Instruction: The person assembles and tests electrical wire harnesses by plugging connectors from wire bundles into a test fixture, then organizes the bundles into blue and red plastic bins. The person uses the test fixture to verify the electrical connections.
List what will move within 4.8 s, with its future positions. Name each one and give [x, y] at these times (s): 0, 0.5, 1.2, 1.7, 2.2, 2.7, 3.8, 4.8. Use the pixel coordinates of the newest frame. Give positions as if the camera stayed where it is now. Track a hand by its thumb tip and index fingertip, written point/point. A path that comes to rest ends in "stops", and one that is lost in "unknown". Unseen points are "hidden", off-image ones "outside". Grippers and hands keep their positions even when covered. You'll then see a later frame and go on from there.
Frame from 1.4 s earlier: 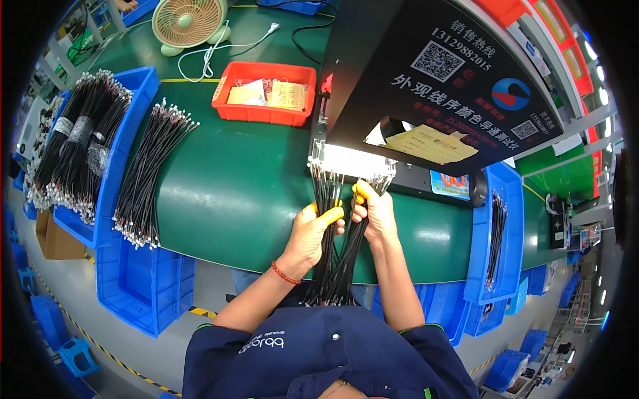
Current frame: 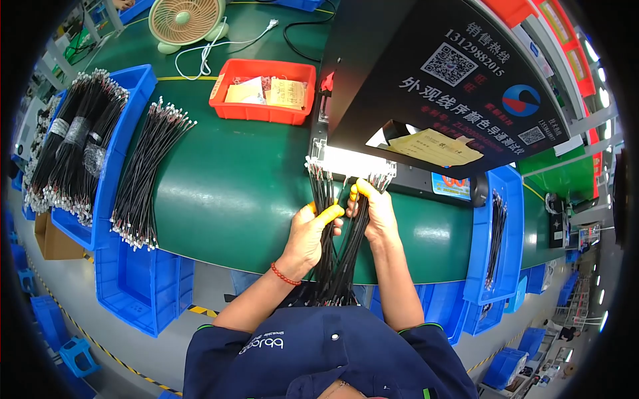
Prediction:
bundle of black wires with white connectors: [326, 237] [328, 237] [326, 237] [328, 237] [328, 237] [321, 233] [161, 180] hidden
bundle of black wires with white connectors: [353, 242] [354, 242] [352, 242] [353, 242] [353, 244] [352, 241] [361, 228] [313, 229]
left hand: [339, 207]/[337, 203] [336, 206]/[339, 203] [341, 210]/[340, 207] [334, 205]/[338, 201] [343, 209]/[343, 205] [324, 203]/[331, 199] [159, 148]/[153, 137] [324, 192]/[326, 188]
right hand: [360, 178]/[355, 187] [364, 180]/[362, 190] [359, 178]/[356, 190] [362, 181]/[362, 191] [355, 184]/[351, 192] [364, 178]/[362, 188] [420, 193]/[413, 192] [364, 210]/[364, 198]

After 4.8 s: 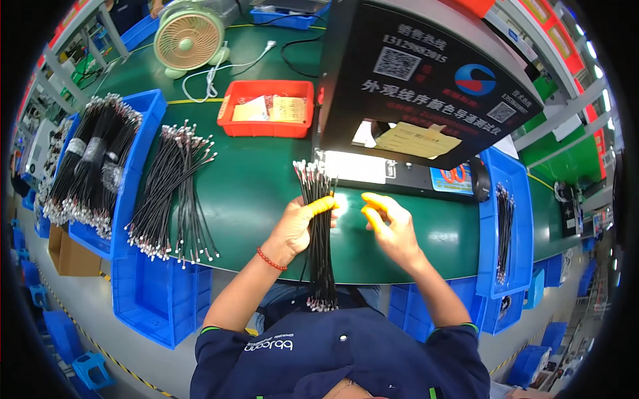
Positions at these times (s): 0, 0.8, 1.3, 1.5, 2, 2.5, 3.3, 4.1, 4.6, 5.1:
bundle of black wires with white connectors: [321, 234] [327, 236] [329, 237] stops
left hand: [328, 199]/[331, 195] [334, 204]/[339, 204] [340, 208]/[341, 206] [342, 209]/[342, 206] [343, 209]/[343, 204] [344, 210]/[341, 205] [342, 210]/[338, 206] [343, 213]/[340, 207] stops
right hand: [367, 213]/[366, 201] [368, 190]/[362, 199] [363, 188]/[356, 195] [356, 191]/[350, 196] [365, 184]/[357, 191] [371, 186]/[362, 195] [369, 186]/[362, 194] [351, 191]/[349, 203] [366, 184]/[363, 193] [364, 186]/[361, 195]

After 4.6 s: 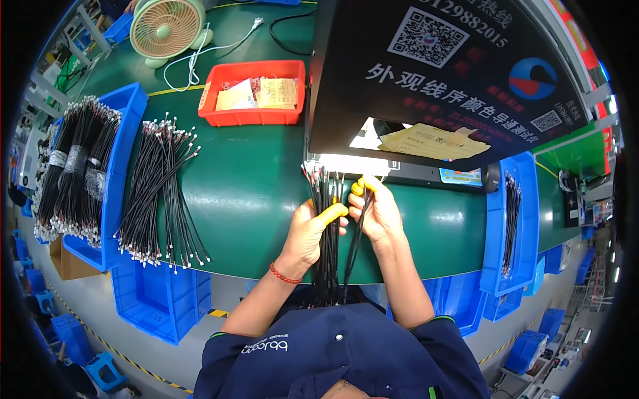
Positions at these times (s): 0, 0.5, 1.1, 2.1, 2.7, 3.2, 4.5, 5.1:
right hand: [366, 174]/[363, 184] [364, 176]/[360, 187] [354, 181]/[351, 189] [365, 175]/[359, 185] [354, 180]/[350, 190] [364, 174]/[363, 183] [362, 173]/[357, 182] [368, 171]/[359, 185]

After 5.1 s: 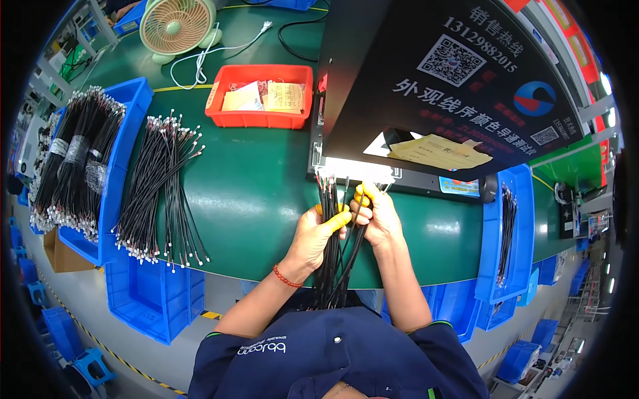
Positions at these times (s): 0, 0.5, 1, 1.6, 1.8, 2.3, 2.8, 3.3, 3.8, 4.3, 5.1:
right hand: [369, 178]/[361, 192] [357, 185]/[352, 191] [371, 179]/[361, 190] [354, 194]/[351, 203] [370, 183]/[366, 192] [370, 179]/[363, 189] [368, 183]/[363, 195] [362, 185]/[355, 196] [367, 182]/[369, 193] [356, 189]/[353, 198] [354, 190]/[349, 200]

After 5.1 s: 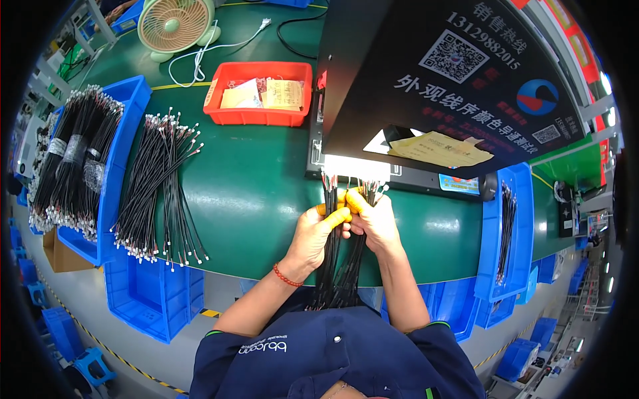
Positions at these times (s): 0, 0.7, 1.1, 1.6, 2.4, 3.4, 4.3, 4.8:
bundle of black wires with white connectors: [356, 245] [357, 245] [356, 247] [355, 238] [521, 236] hidden hidden hidden
left hand: [343, 211]/[346, 207] [344, 210]/[343, 205] [343, 211]/[346, 207] [332, 199]/[340, 195] [331, 202]/[331, 196] [346, 216]/[344, 214] [343, 211]/[345, 205] [343, 212]/[344, 207]
right hand: [353, 189]/[348, 199] [367, 181]/[363, 193] [347, 194]/[348, 205] [367, 177]/[362, 185] [536, 171]/[538, 173] [369, 181]/[362, 188] [365, 182]/[358, 190] [365, 187]/[364, 195]

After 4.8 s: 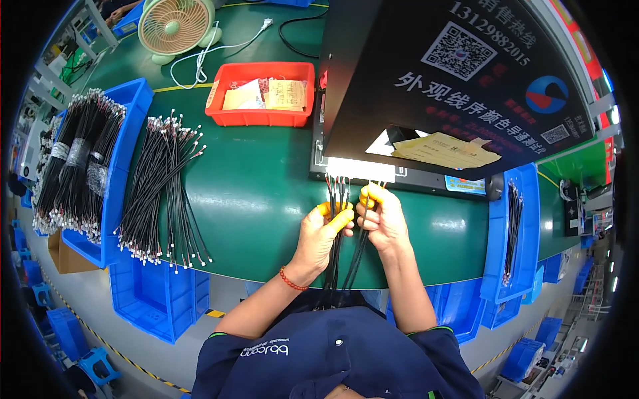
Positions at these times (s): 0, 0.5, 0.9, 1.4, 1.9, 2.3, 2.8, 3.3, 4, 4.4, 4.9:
right hand: [369, 186]/[369, 195] [376, 182]/[368, 193] [376, 190]/[369, 202] [376, 181]/[366, 196] [368, 181]/[357, 192] [371, 181]/[366, 193] [359, 188]/[353, 199] [377, 179]/[367, 191] [371, 181]/[365, 191] [355, 188]/[351, 197] [371, 178]/[365, 189]

